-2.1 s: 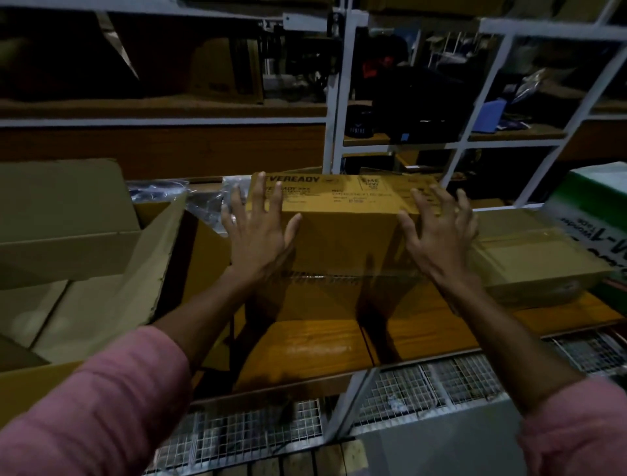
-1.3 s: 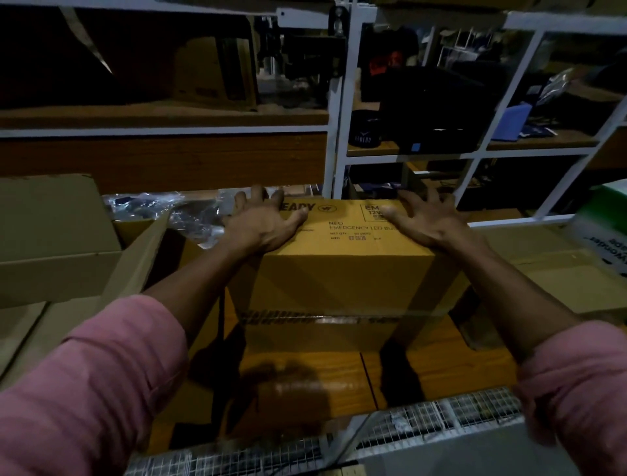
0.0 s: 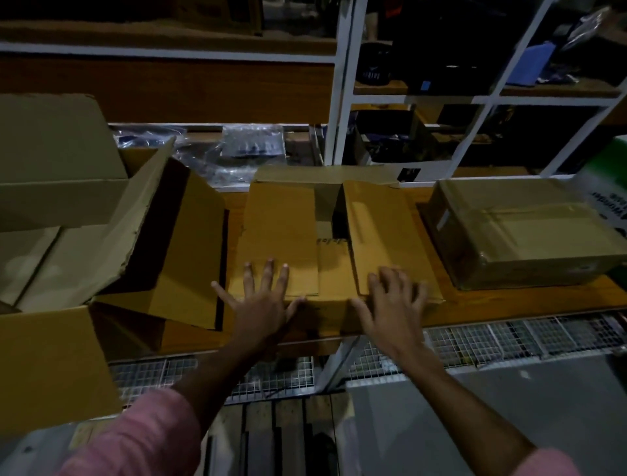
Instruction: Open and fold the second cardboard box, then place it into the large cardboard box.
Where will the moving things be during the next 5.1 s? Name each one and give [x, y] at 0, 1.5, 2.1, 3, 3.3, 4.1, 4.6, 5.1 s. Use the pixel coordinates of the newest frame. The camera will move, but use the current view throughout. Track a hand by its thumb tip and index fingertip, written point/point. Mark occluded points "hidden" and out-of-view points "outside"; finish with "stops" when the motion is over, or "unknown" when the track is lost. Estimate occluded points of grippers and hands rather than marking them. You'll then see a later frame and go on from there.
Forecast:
Eveready cardboard box: [328, 250] [351, 248] [341, 251] [339, 263] [339, 279] [337, 282] [345, 269] [377, 267]
left hand: [304, 297]/[284, 270] [317, 266]/[306, 260] [293, 277]/[275, 259] [337, 269]/[328, 276] [324, 331]/[309, 319] [299, 361]/[277, 305] [294, 357]/[281, 296] [319, 353]/[308, 271]
right hand: [355, 296]/[369, 276] [346, 281]/[349, 279] [364, 284]/[369, 277] [365, 270]/[361, 266] [365, 331]/[360, 317] [391, 350]/[420, 316] [399, 347]/[416, 305] [453, 333]/[489, 298]

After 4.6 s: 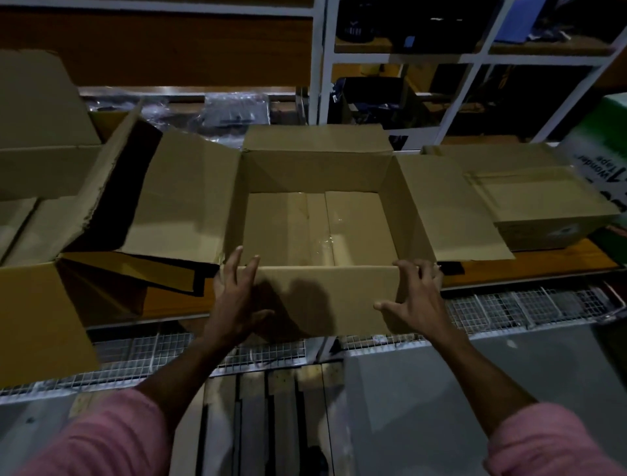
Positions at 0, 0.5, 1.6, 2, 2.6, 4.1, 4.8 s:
Eveready cardboard box: [323, 231] [348, 221] outside outside outside outside outside
left hand: [273, 317]/[258, 258] [292, 307]/[276, 224] unknown
right hand: [377, 306]/[394, 266] [424, 286]/[459, 249] unknown

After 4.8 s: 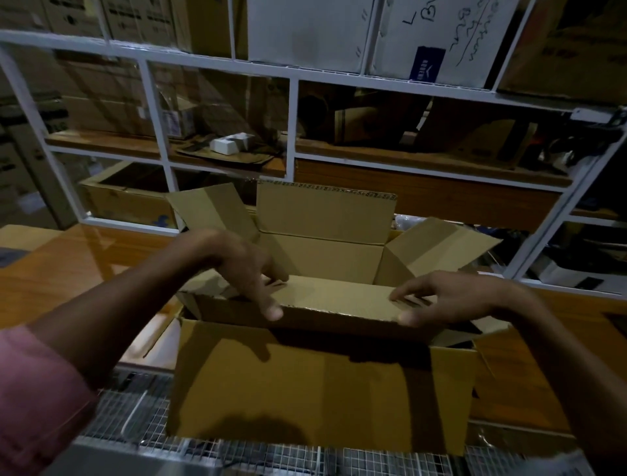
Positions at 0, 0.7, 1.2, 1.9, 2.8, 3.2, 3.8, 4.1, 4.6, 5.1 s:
Eveready cardboard box: [321, 275] [323, 272] [321, 283] [312, 317] [309, 321] [309, 331] [304, 357] [308, 336] [309, 340] [309, 328]
left hand: [279, 317]/[286, 278] [302, 281]/[298, 264] [297, 216]/[300, 203] [311, 205]/[315, 186] [305, 200]/[307, 183] [297, 255]/[296, 250] [307, 253]/[300, 258] [318, 213]/[314, 187] [314, 221]/[314, 189] [321, 212]/[320, 193]
right hand: [398, 315]/[386, 299] [383, 281]/[380, 284] [361, 215]/[360, 210] [362, 200]/[362, 192] [363, 204]/[361, 196] [349, 250]/[348, 247] [327, 273]/[324, 262] [341, 212]/[343, 193] [347, 216]/[347, 193] [340, 211]/[338, 195]

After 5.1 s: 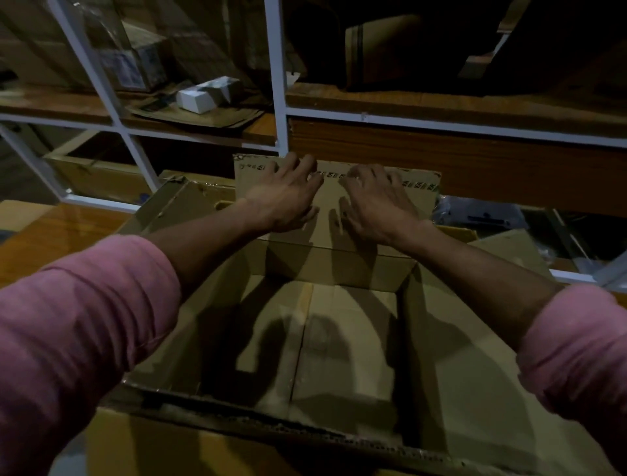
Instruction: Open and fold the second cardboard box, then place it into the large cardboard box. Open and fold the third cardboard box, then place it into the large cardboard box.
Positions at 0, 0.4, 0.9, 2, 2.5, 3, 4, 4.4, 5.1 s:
Eveready cardboard box: [323, 319] [337, 280] stops
taped cardboard box with hazard label: hidden hidden outside outside outside outside outside outside [609, 364]
left hand: [317, 210]/[317, 178] [323, 271]/[320, 230] [459, 393]/[457, 292] outside outside outside outside outside unknown
right hand: [346, 209]/[344, 180] [341, 267]/[342, 235] [488, 384]/[512, 300] outside outside outside outside outside outside

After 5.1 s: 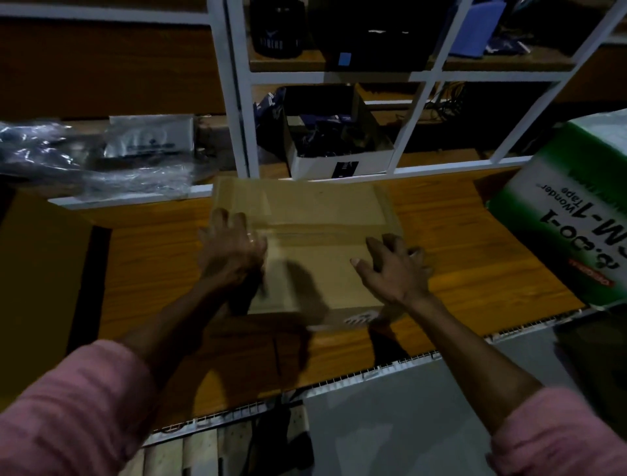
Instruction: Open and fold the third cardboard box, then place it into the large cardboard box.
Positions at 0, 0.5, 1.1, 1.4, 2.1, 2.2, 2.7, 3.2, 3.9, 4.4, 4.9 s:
taped cardboard box with hazard label: [312, 253] [284, 264] [286, 252] [286, 272] [297, 293] [296, 292] [268, 270] [263, 263] [250, 249] [275, 263] [274, 268]
right hand: [355, 261]/[367, 244] [310, 228]/[336, 201] [340, 253]/[393, 189] [358, 273]/[414, 219] [374, 270]/[414, 188] [376, 275]/[411, 188] [350, 305]/[364, 253] [306, 325]/[318, 302] [261, 273]/[281, 228] [360, 275]/[374, 258] [371, 285]/[377, 276]

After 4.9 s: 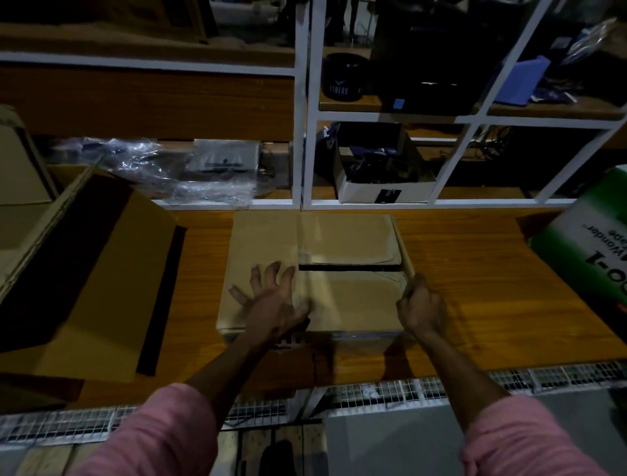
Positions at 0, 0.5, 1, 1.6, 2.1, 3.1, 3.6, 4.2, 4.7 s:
taped cardboard box with hazard label: [315, 277] [330, 279] [328, 277] [321, 279] [328, 293] [326, 323] [317, 289] [317, 289] [321, 301]
left hand: [313, 302]/[292, 269] [310, 305]/[319, 268] [249, 294]/[233, 266] [252, 264]/[240, 248] [284, 312]/[285, 309] [297, 329]/[286, 333] [298, 257]/[288, 215] [295, 262]/[288, 222] [306, 323]/[289, 301]
right hand: [406, 299]/[412, 291] [313, 318]/[320, 284] [321, 302]/[331, 282] [339, 245]/[343, 257] [343, 318]/[337, 303] [330, 318]/[333, 332] [319, 244]/[326, 208] [319, 246]/[328, 216] [367, 334]/[374, 318]

